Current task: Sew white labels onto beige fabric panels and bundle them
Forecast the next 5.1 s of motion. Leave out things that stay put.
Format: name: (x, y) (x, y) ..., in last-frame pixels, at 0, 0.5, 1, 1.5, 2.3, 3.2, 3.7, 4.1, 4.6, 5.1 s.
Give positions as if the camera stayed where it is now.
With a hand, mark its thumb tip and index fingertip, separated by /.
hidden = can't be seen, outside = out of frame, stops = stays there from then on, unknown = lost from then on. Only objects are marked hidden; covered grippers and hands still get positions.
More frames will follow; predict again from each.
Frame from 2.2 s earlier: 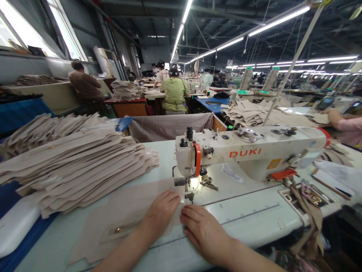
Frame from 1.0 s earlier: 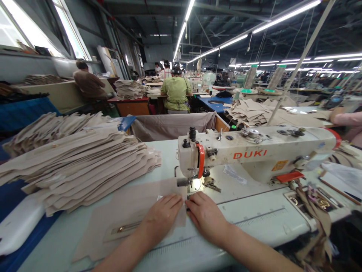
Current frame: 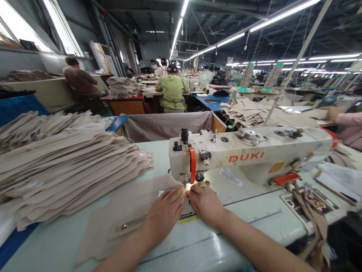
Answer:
beige fabric panel with zipper: (134, 217) (134, 214) (133, 216) (136, 211) (116, 245) (57, 193) (17, 158) stops
beige fabric panel with zipper: hidden hidden hidden hidden hidden hidden hidden hidden outside (75, 250)
white label: (172, 194) (173, 193) (172, 193) (173, 188) (163, 211) hidden hidden hidden hidden hidden
left hand: (182, 204)/(185, 193) (182, 202)/(186, 193) (182, 203)/(187, 192) (180, 195)/(184, 188) outside/(148, 228) unknown
right hand: (188, 198)/(188, 199) (188, 196)/(188, 198) (189, 197)/(187, 197) (190, 198)/(189, 201) (194, 203)/(189, 204) (193, 202)/(188, 203) (193, 212)/(190, 205) (194, 212)/(192, 205) (193, 206)/(190, 204) (176, 222)/(172, 214)

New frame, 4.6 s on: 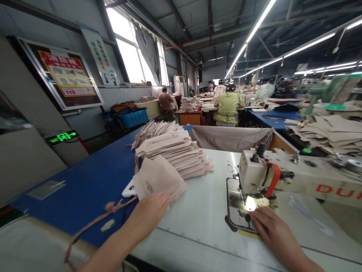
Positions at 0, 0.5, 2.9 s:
beige fabric panel with zipper: (159, 180) (190, 199) (195, 209)
brown fabric strap: (107, 214) (149, 180) (121, 162)
left hand: (164, 196)/(165, 206) (209, 213)/(209, 220) (155, 165)/(155, 158)
right hand: (253, 220)/(248, 217) (239, 224)/(232, 215) (225, 233)/(220, 210)

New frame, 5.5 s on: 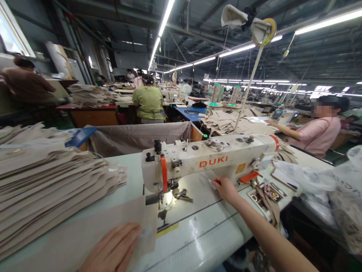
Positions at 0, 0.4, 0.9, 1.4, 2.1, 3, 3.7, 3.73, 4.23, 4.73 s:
beige fabric panel with zipper: hidden (77, 271) (72, 271) (75, 270) (74, 269) (89, 260) (102, 242) (103, 242) (102, 241) (106, 235)
white label: hidden (143, 227) (152, 227) (153, 230) (140, 224) (145, 216) (148, 208) (148, 208) (148, 208) (149, 202)
right hand: (214, 181)/(213, 186) (214, 186)/(212, 187) (153, 262)/(145, 256) (153, 265)/(145, 257) (154, 265)/(145, 258) (164, 217)/(164, 218) (166, 208)/(167, 213) stops

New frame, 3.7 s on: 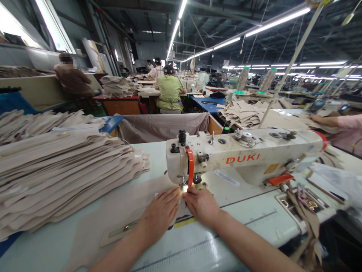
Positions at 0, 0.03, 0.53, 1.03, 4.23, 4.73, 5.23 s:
beige fabric panel with zipper: (130, 219) (131, 218) (132, 215) (135, 212) hidden hidden (61, 137)
bundle of white labels: hidden hidden hidden hidden hidden (353, 249) (246, 224)
right hand: (185, 198)/(185, 202) (185, 198)/(185, 202) (185, 198)/(186, 202) (185, 198)/(187, 203) (300, 222)/(303, 223) (352, 250)/(353, 252) (258, 230)/(250, 227)

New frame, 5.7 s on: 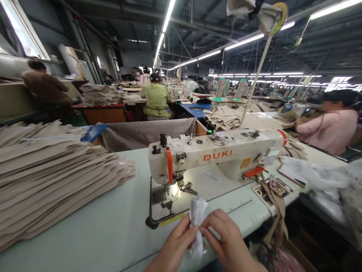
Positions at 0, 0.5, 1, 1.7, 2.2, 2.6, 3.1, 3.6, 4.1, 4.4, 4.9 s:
bundle of white labels: (197, 225) (194, 226) (196, 225) (193, 213) (192, 213) (191, 210) (189, 205) (187, 206) (191, 203) (192, 204) (195, 208)
loose white labels: (210, 175) (210, 175) (210, 175) (210, 175) (210, 175) (210, 175) (208, 175) (207, 176) (192, 218) (190, 217) (204, 212)
left hand: (201, 227)/(204, 216) (199, 226)/(201, 218) (200, 225)/(201, 216) (197, 213)/(195, 210) (203, 217)/(198, 218) (199, 203)/(198, 218) (199, 202)/(193, 213) (196, 202)/(192, 213) (200, 202)/(197, 215) (204, 202)/(197, 214) (205, 204)/(200, 214)
right hand: (203, 228)/(203, 234) (208, 226)/(210, 234) (198, 228)/(205, 232) (201, 223)/(208, 229) (200, 216)/(203, 224) (200, 213)/(199, 215) (215, 178)/(212, 174) (208, 177)/(210, 180) (199, 217)/(200, 219) (195, 216)/(201, 222) (198, 216)/(201, 210)

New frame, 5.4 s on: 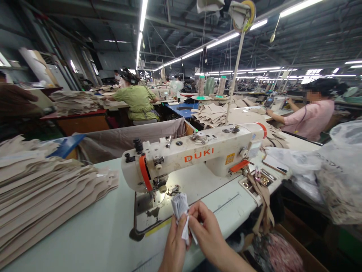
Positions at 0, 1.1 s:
right hand: (186, 215)/(189, 220) (189, 212)/(193, 209)

